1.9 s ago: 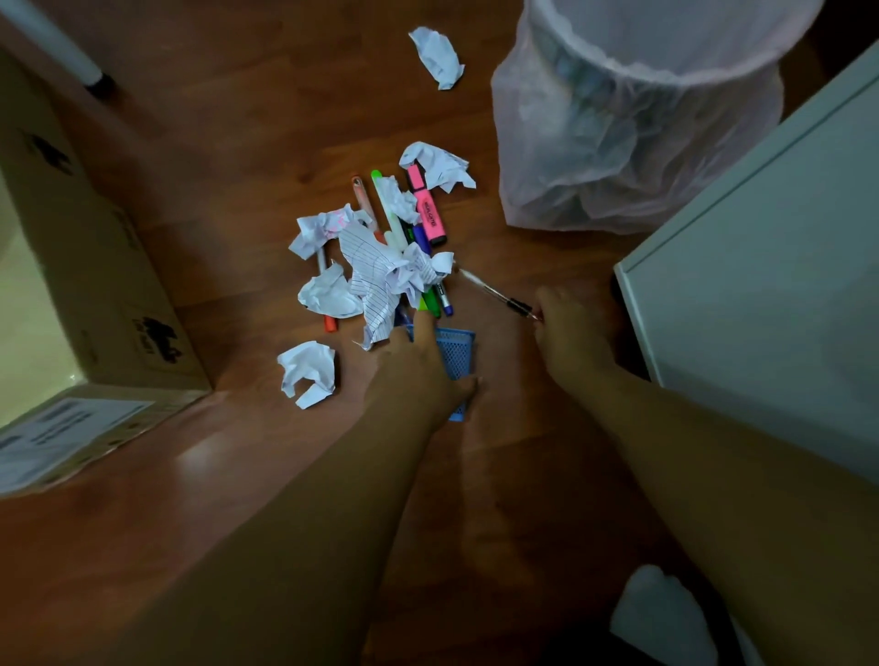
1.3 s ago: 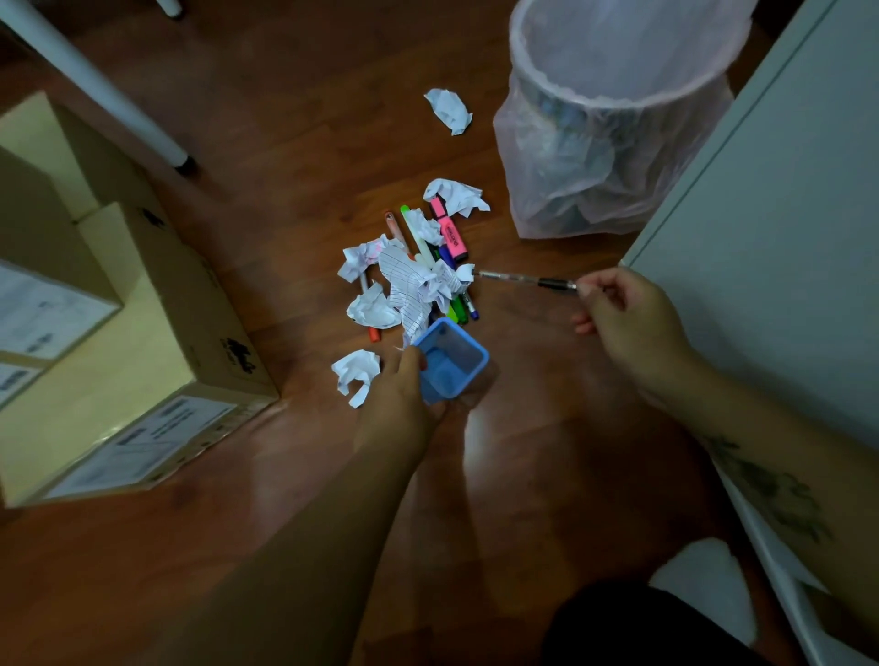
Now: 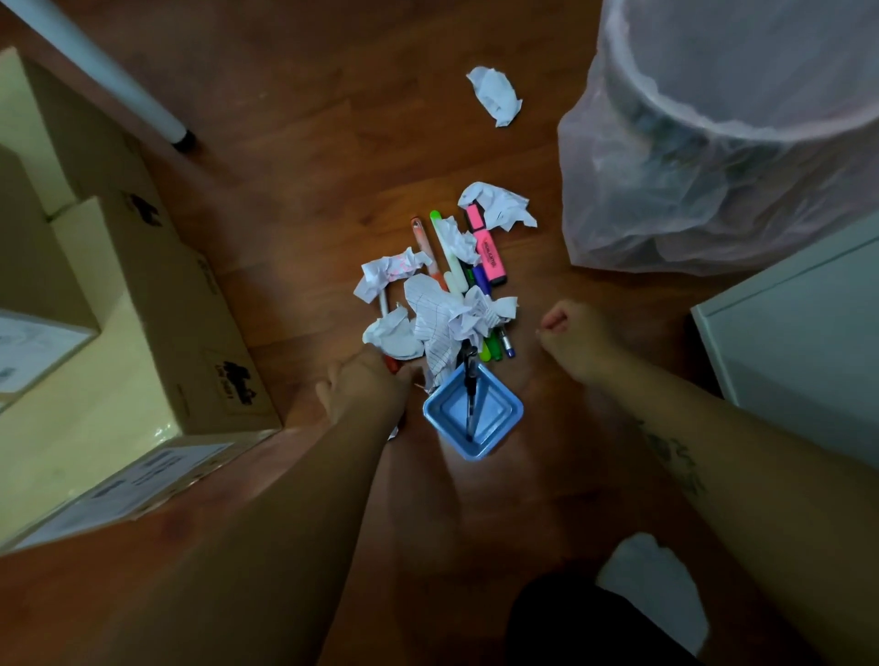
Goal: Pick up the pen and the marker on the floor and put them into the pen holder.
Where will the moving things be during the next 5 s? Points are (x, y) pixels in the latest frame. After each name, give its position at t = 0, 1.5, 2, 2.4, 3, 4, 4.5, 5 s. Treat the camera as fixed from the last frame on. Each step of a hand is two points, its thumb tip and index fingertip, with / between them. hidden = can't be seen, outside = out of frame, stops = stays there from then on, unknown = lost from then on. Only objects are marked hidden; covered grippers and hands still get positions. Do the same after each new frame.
red-capped pen: (387, 334) (460, 409) (453, 414) stops
blue-capped silver marker: (494, 312) (514, 273) (510, 336) (505, 412) stops
white highlighter with lime cap: (482, 347) (482, 347) (482, 347) (482, 351) hidden (459, 403) stops
black pen with green cap: (493, 343) (493, 343) (493, 343) (493, 343) (482, 303) (519, 332) (531, 315) (524, 382)
blue ballpoint pen: (462, 365) (462, 365) (462, 365) (462, 365) (462, 365) (462, 365) (462, 365) (463, 338)
left hand: (416, 358)/(386, 363) (448, 404)/(440, 396) (419, 326)/(421, 319) (458, 345)/(476, 341) (450, 352)/(478, 335) (459, 405)/(457, 392) (422, 334)/(428, 322) (435, 359)/(454, 345)
right hand: (538, 331)/(542, 334) (574, 258)/(570, 265) (517, 298)/(525, 304) (484, 378)/(499, 375) (496, 351)/(505, 344) (568, 358)/(568, 357) (573, 350)/(578, 339) (565, 347)/(555, 347)

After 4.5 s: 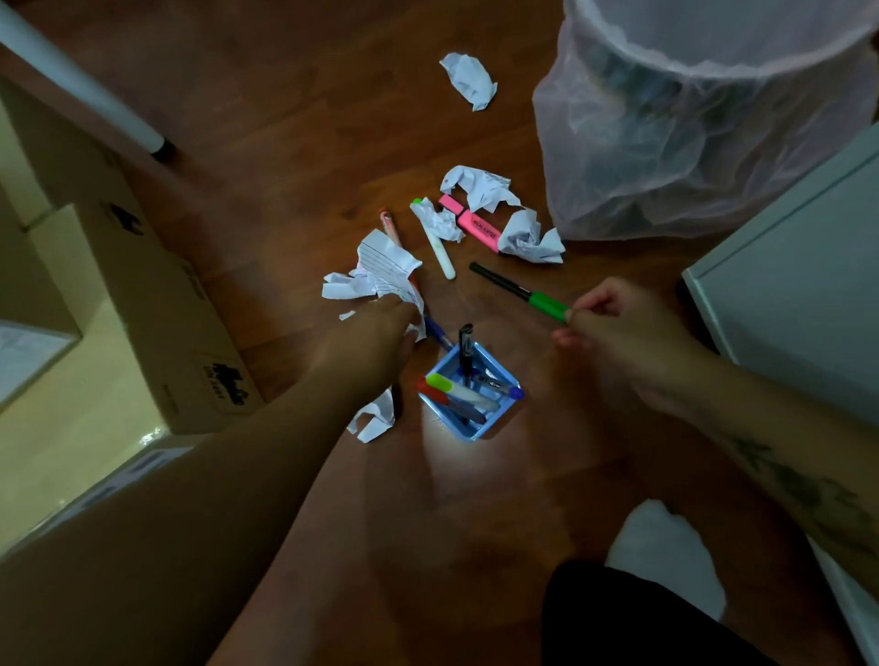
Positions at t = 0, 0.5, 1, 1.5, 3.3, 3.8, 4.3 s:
black pen with green cap: (522, 293) (519, 356) (484, 383) stops
blue ballpoint pen: (437, 331) (448, 313) (457, 296) (379, 278) (471, 366) stops
pink highlighter: (472, 224) (472, 224) (472, 224) (470, 222) (525, 481) (542, 446) (555, 419)
orange-capped marker: (391, 231) (391, 231) (391, 231) (391, 231) (358, 230) (380, 299) (408, 391)
long crumpled printed paper: (391, 269) (391, 269) (405, 231) (430, 298) stops
left hand: (413, 319)/(418, 307) (429, 347)/(447, 331) (443, 297)/(438, 291) (370, 269)/(360, 259) (345, 261)/(329, 270) unknown
right hand: (566, 320)/(570, 309) (556, 311)/(545, 312) (495, 229)/(488, 230) (488, 244)/(495, 222) (479, 333)/(480, 337) unknown

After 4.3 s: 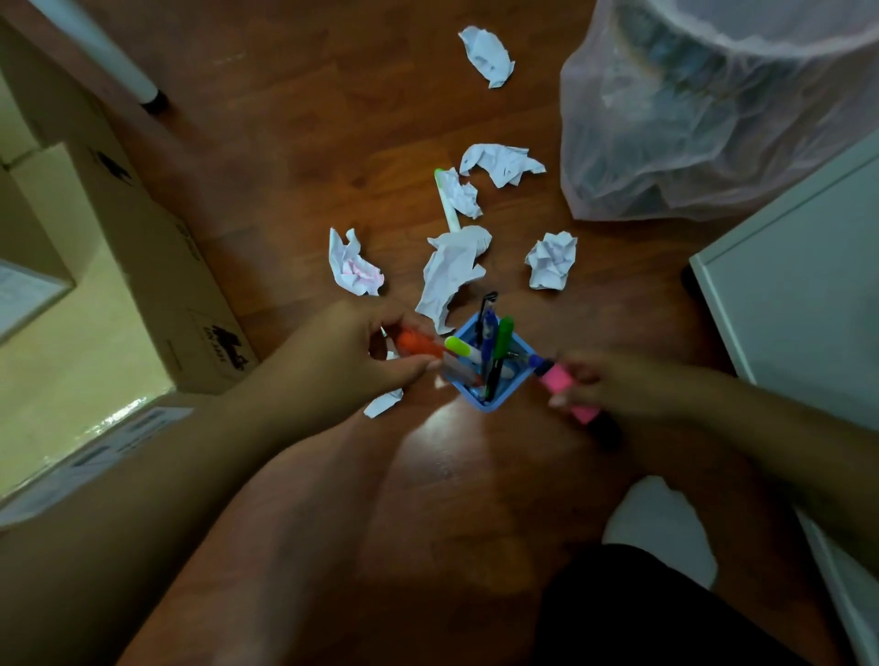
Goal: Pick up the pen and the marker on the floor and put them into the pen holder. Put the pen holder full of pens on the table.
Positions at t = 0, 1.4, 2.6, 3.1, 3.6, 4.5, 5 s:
blue mesh pen holder: (490, 365) (490, 365) (490, 365) (489, 369) (475, 303) hidden hidden
red-capped pen: (454, 364) (454, 364) hidden (447, 367) (407, 251) hidden hidden
blue-capped silver marker: (527, 360) (527, 360) (527, 360) (526, 343) (567, 237) hidden hidden
white highlighter with lime cap: (463, 349) (463, 349) hidden (450, 351) (421, 228) hidden hidden
black pen with green cap: (500, 354) hidden hidden (486, 317) (497, 177) hidden hidden
blue ballpoint pen: (489, 339) (489, 339) hidden hidden (474, 145) hidden hidden
pink highlighter: (569, 391) (507, 335) (504, 365) (499, 350) (514, 249) (294, 286) hidden
orange-capped marker: (434, 352) (477, 343) hidden (477, 344) (474, 209) hidden hidden
white highlighter with green cap: (448, 202) (433, 148) hidden (467, 352) (450, 221) (182, 235) hidden
left hand: (440, 365)/(444, 345) (425, 158)/(411, 164) (497, 341)/(509, 292) (503, 378)/(469, 274) (533, 381)/(440, 252) unknown
right hand: (550, 403)/(548, 388) (510, 349)/(539, 294) (496, 413)/(529, 299) (468, 407)/(493, 337) (472, 377)/(516, 253) unknown

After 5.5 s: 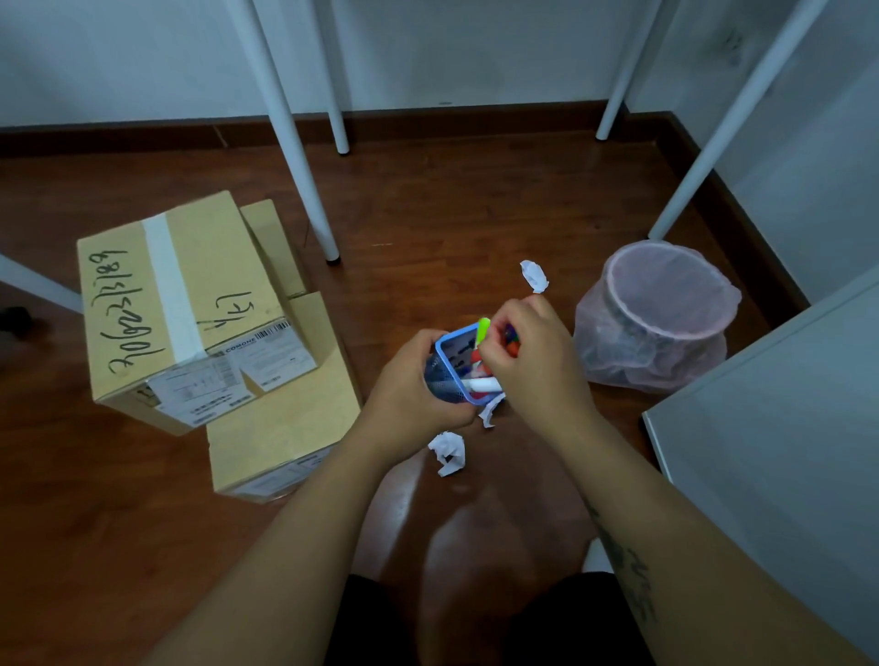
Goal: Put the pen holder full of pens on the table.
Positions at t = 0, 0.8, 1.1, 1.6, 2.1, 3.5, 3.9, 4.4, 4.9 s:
blue mesh pen holder: (457, 368) (461, 371) (464, 378) (468, 382) (468, 379) (462, 381) (457, 374) (458, 331) (480, 187)
red-capped pen: hidden hidden (469, 353) (464, 355) (485, 346) hidden hidden hidden (485, 160)
white highlighter with lime cap: (482, 332) (481, 342) (505, 351) (492, 345) hidden hidden hidden (494, 298) (499, 135)
pink highlighter: (479, 371) (499, 384) (487, 399) (494, 402) (498, 400) (480, 402) (483, 393) (476, 350) (512, 187)
orange-capped marker: hidden (492, 370) (512, 367) (514, 367) hidden (485, 365) (489, 360) (485, 326) (499, 166)
white highlighter with green cap: (482, 384) (486, 387) (481, 368) (476, 379) (480, 374) (466, 384) (466, 376) (465, 329) hidden
left hand: (483, 406)/(464, 345) (480, 410)/(470, 347) (481, 416)/(470, 352) (483, 421)/(475, 356) (485, 421)/(475, 355) (477, 422)/(470, 358) (478, 414)/(469, 348) (477, 367)/(466, 311) (498, 233)/(468, 177)
right hand: (490, 334)/(493, 341) (478, 396)/(469, 301) (490, 380)/(480, 351) (476, 358)/(474, 323) (488, 339)/(497, 349) (476, 376)/(476, 351) (472, 360)/(477, 344) (480, 342)/(472, 317) (556, 211)/(548, 166)

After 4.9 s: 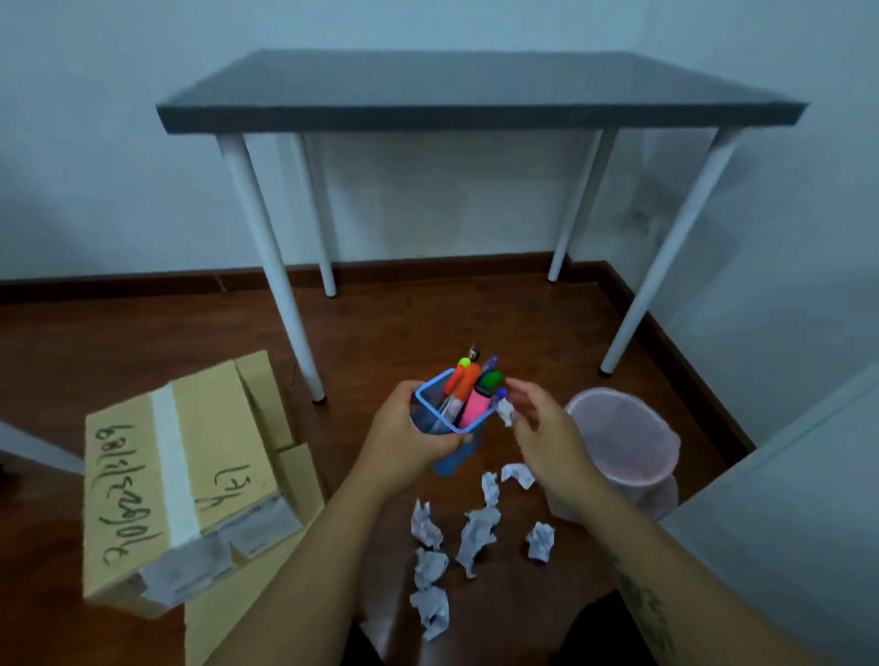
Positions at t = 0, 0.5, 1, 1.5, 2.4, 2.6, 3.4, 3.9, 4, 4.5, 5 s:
blue mesh pen holder: (450, 408) (535, 232) (621, 34) (631, 48) (630, 46) (630, 43) (624, 39) (624, 42) (626, 40) (629, 27) (630, 29)
clear black pen: (471, 356) (546, 108) outside outside (623, 13) (622, 13) (617, 11) (620, 16) (623, 15) (629, 6) (633, 9)
red-capped pen: (453, 383) (538, 153) outside (647, 8) (656, 13) (654, 10) stops
blue-capped silver marker: (499, 397) (606, 143) outside outside outside outside outside outside outside outside outside
white highlighter with lime cap: (463, 365) (538, 123) outside outside outside outside outside outside stops
black pen with green cap: (490, 382) (593, 124) outside outside outside outside outside outside outside outside outside
blue ballpoint pen: (490, 365) (576, 117) outside outside outside outside outside outside stops
pink highlighter: (475, 406) (581, 166) outside outside outside outside outside outside outside outside outside
orange-capped marker: (464, 387) (553, 157) outside outside outside outside outside (623, 3) stops
left hand: (466, 442)/(441, 394) (539, 200)/(520, 188) outside (619, 29)/(620, 15) (573, 74)/(558, 68) (574, 72)/(559, 70) (566, 66)/(551, 58) (568, 57)/(552, 54) (569, 59)/(554, 55) (565, 71)/(551, 70) (566, 68)/(551, 70)
right hand: (511, 413)/(502, 377) (532, 240)/(551, 191) (624, 28)/outside (636, 53)/(646, 22) (614, 59)/(634, 53) (617, 51)/(630, 58) (596, 51)/(637, 45) (601, 53)/(639, 52) (605, 50)/(638, 49) (612, 41)/(637, 41) (617, 43)/(628, 52)

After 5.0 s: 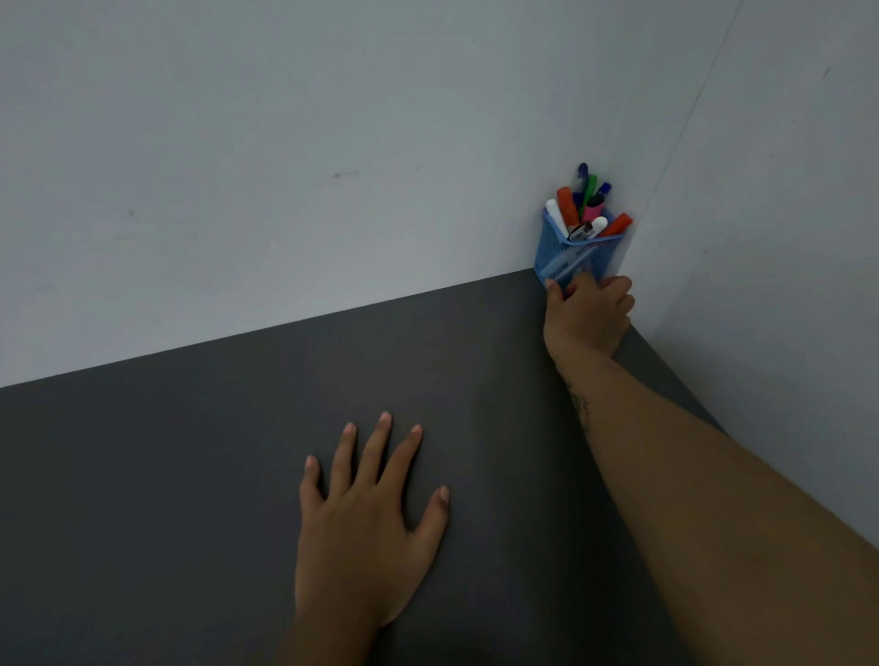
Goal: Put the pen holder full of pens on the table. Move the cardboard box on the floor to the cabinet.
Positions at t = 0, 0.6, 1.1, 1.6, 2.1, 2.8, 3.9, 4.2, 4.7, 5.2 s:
left hand: (442, 492)/(418, 437) (439, 489)/(412, 420) (440, 484)/(412, 418) (442, 486)/(414, 423) outside unknown
right hand: (554, 280)/(578, 286) (534, 319)/(558, 304) (529, 493)/(559, 431) outside outside outside unknown

